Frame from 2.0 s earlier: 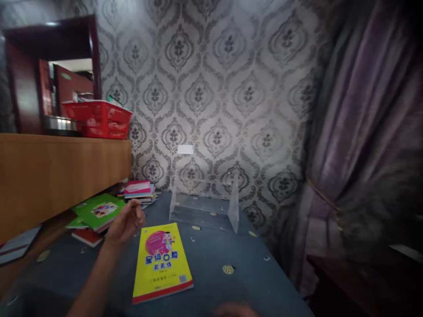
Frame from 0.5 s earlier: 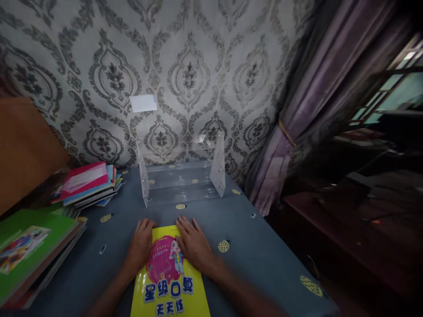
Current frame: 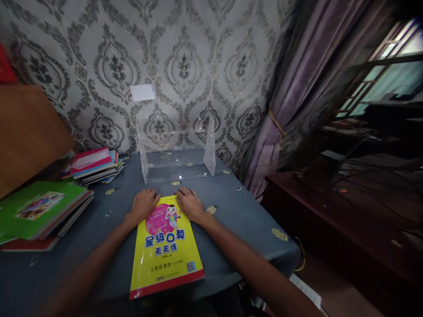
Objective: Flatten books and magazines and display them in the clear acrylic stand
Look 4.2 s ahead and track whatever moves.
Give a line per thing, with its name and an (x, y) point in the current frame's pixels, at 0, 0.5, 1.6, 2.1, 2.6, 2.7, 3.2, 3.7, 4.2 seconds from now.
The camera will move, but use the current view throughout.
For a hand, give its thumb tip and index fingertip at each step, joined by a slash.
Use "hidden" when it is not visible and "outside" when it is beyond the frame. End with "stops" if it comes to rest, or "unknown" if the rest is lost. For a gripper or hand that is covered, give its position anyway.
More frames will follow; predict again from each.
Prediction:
yellow workbook with cartoon cover: (165, 238) (175, 224) stops
left hand: (159, 194)/(155, 198) (166, 186)/(161, 191) (155, 201)/(157, 192) (164, 206)/(171, 199) (192, 236)/(209, 236) (195, 246)/(213, 249) (182, 241)/(196, 236) (154, 199)/(158, 197) (153, 200)/(158, 197)
right hand: (176, 197)/(173, 193) (177, 197)/(174, 191) (167, 202)/(168, 190) (180, 193)/(175, 189) (179, 192)/(175, 190) (179, 192)/(175, 190) (180, 194)/(175, 190) (152, 218)/(150, 214) (150, 266)/(143, 261)

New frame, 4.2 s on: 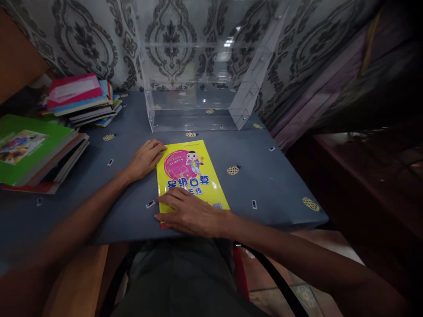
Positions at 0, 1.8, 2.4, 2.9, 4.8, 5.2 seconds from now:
yellow workbook with cartoon cover: (189, 180) (165, 193) (176, 186) (182, 172) (179, 149) (177, 149)
left hand: (162, 153)/(168, 151) (157, 144)/(170, 157) (169, 146)/(174, 154) (156, 140)/(143, 132) (155, 136)/(166, 140) (153, 136)/(164, 142)
right hand: (163, 224)/(154, 217) (168, 182)/(165, 153) (189, 149)/(172, 147) (197, 142)/(191, 147) unknown

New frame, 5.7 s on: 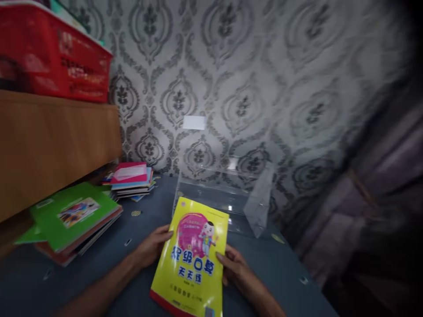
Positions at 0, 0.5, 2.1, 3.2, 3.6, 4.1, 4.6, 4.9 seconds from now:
yellow workbook with cartoon cover: (194, 256) (201, 239) (210, 139) (210, 131) (214, 117) (214, 123) (210, 133) (210, 138)
left hand: (175, 234)/(181, 232) (186, 227)/(184, 232) (193, 139)/(194, 139) (192, 130)/(194, 129) (192, 119)/(196, 116) (198, 125)/(200, 122) (194, 134)/(195, 133) (193, 138)/(195, 138)
right hand: (214, 253)/(207, 251) (224, 244)/(215, 240) (226, 141)/(225, 139) (229, 146)/(226, 156) (228, 147)/(226, 155) (228, 149)/(228, 153) (225, 154)/(224, 154) (226, 154)/(223, 151)

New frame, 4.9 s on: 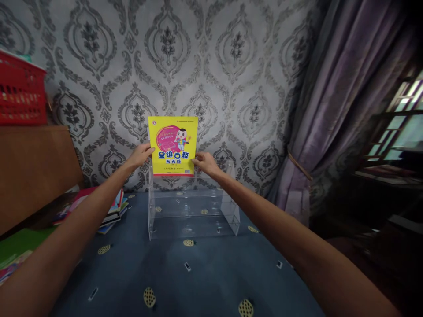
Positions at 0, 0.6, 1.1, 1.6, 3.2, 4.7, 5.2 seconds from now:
left hand: (155, 150)/(159, 150) (157, 151)/(153, 156) (155, 152)/(153, 158) (153, 154)/(152, 161) (153, 151)/(152, 160) (154, 156)/(149, 161) (153, 156)/(148, 159)

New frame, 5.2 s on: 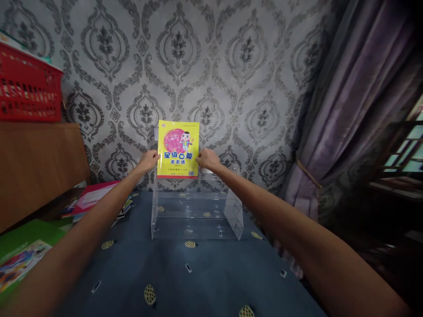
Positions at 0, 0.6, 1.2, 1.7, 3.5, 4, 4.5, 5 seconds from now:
green book with picture on cover: (24, 252) (24, 252) (24, 252) (24, 252) (24, 252) (15, 260) stops

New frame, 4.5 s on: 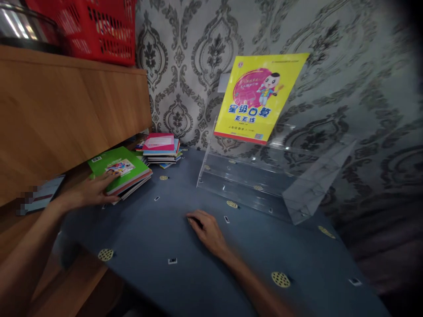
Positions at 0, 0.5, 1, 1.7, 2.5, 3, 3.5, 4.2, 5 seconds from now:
green book with picture on cover: (118, 168) (118, 168) (124, 165) (144, 180) (180, 221) (201, 243) (198, 242) (200, 243) (197, 238)
left hand: (117, 196)/(119, 174) (106, 194)/(119, 176) (128, 181)/(131, 179) (139, 192)/(151, 182) (171, 241)/(186, 233) (201, 288)/(215, 250) (188, 212)/(193, 199) (185, 203)/(187, 201) (176, 197)/(183, 195)
right hand: (190, 218)/(184, 218) (190, 219)/(184, 218) (190, 219)/(184, 219) (191, 219)/(183, 218) (190, 244)/(185, 225) (205, 223)/(198, 210) (218, 230)/(216, 215) (219, 232)/(216, 216) (168, 222)/(171, 205)

